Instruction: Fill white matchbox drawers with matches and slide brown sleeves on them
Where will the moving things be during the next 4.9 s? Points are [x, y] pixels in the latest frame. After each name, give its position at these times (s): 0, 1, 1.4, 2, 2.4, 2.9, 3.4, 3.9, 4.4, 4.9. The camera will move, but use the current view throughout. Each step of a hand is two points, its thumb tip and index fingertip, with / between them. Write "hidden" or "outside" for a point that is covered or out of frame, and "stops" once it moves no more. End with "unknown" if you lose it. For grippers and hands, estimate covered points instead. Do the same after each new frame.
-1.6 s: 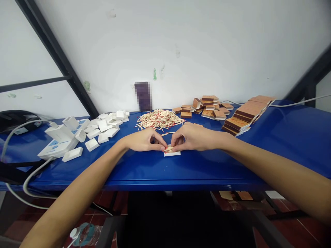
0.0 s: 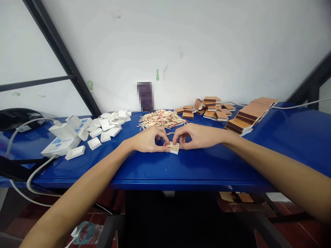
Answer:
left hand: [170, 152]/[170, 147] [172, 150]/[169, 147] [172, 155]/[170, 151] [171, 151]/[171, 149] [169, 142]/[169, 144] [168, 151]/[162, 151] [171, 149]/[162, 149] [168, 147]/[166, 145] [162, 135]/[160, 138] [166, 141]/[165, 141]
right hand: [179, 149]/[173, 147] [174, 149]/[174, 149] [177, 132]/[173, 132] [175, 132]/[176, 135] [172, 131]/[172, 135] [173, 154]/[170, 149] [175, 153]/[171, 149] [173, 151]/[168, 147] [173, 150]/[173, 148] [172, 150]/[172, 147]

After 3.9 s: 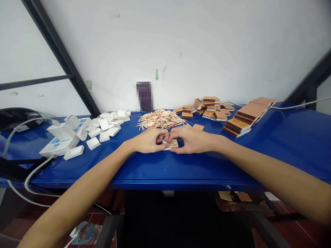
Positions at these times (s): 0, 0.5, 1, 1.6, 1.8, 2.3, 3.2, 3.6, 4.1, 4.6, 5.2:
left hand: [168, 147]/[165, 145] [161, 135]/[159, 138] [165, 141]/[165, 141] [165, 147]/[165, 144] [166, 147]/[167, 143] [165, 141]/[164, 145] [155, 130]/[160, 130] [157, 133]/[165, 132] [156, 133]/[160, 136] [157, 134]/[162, 138] [162, 139]/[165, 139]
right hand: [172, 151]/[167, 147] [172, 150]/[172, 147] [171, 150]/[171, 147] [174, 147]/[174, 146] [175, 146]/[174, 145] [174, 146]/[173, 145] [171, 135]/[162, 133] [175, 130]/[167, 130] [173, 132]/[167, 132] [172, 134]/[166, 137] [172, 135]/[167, 137]

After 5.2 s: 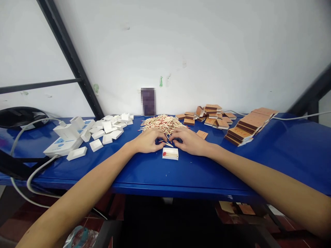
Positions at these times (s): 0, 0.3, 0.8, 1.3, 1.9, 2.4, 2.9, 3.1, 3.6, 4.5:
left hand: [164, 144]/[167, 144] [165, 144]/[165, 146] [162, 139]/[164, 140] [159, 140]/[161, 142] [166, 139]/[165, 145] [159, 137]/[167, 136] [161, 139]/[167, 140] [160, 140]/[168, 140] [160, 138]/[165, 138] [159, 134]/[163, 133]
right hand: [174, 140]/[169, 142] [171, 141]/[172, 142] [172, 136]/[173, 141] [176, 144]/[173, 145] [181, 137]/[171, 136] [182, 139]/[172, 141] [176, 138]/[176, 141] [173, 137]/[177, 140] [173, 140]/[178, 140] [174, 140]/[174, 142]

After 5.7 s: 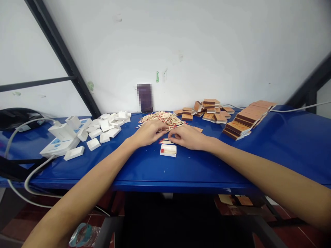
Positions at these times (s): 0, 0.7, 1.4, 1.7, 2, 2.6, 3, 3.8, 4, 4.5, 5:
left hand: [167, 131]/[169, 131] [159, 130]/[160, 130] [159, 127]/[160, 128] [163, 135]/[167, 137] [162, 136]/[166, 137] [159, 134]/[164, 133] [159, 141]/[149, 143] [161, 144]/[157, 142] [160, 145]/[158, 142] [161, 137]/[161, 139] [164, 138]/[164, 138]

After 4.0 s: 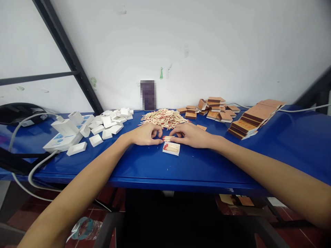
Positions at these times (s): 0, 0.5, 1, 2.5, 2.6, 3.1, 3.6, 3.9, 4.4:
small bunch of red-tipped matches: [169, 138] [168, 138] [168, 137] [170, 134] [171, 133] [171, 145] [171, 146] hidden hidden
a few red-tipped matches: hidden hidden hidden hidden hidden [166, 136] [165, 135] [175, 138] [172, 146]
left hand: [162, 143]/[160, 140] [164, 134]/[163, 136] [166, 136]/[166, 136] [168, 137]/[165, 136] [167, 137]/[164, 136] [159, 138]/[160, 139] [161, 136]/[159, 138] [172, 140]/[169, 143] [170, 144]/[165, 143]
right hand: [170, 140]/[170, 139] [170, 138]/[170, 138] [172, 137]/[172, 139] [172, 133]/[176, 137] [174, 133]/[178, 136] [177, 148]/[182, 149] [177, 146]/[182, 148] [183, 127]/[189, 132] [178, 143]/[179, 144]

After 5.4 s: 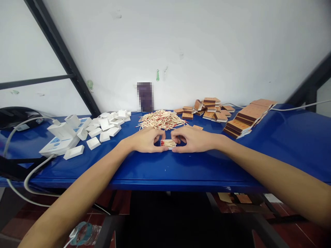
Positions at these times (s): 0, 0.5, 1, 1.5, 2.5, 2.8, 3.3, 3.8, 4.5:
left hand: [167, 150]/[162, 144] [168, 150]/[165, 144] [162, 128]/[161, 134] [164, 133]/[158, 139] [166, 134]/[161, 140] [161, 134]/[163, 134] [159, 133]/[163, 134] [162, 137]/[164, 137] [166, 144]/[165, 137]
right hand: [173, 151]/[180, 145] [172, 143]/[176, 142] [171, 148]/[174, 142] [171, 149]/[173, 143] [175, 131]/[170, 130] [174, 130]/[172, 131] [175, 133]/[174, 135] [175, 134]/[174, 136] [170, 138]/[169, 141]

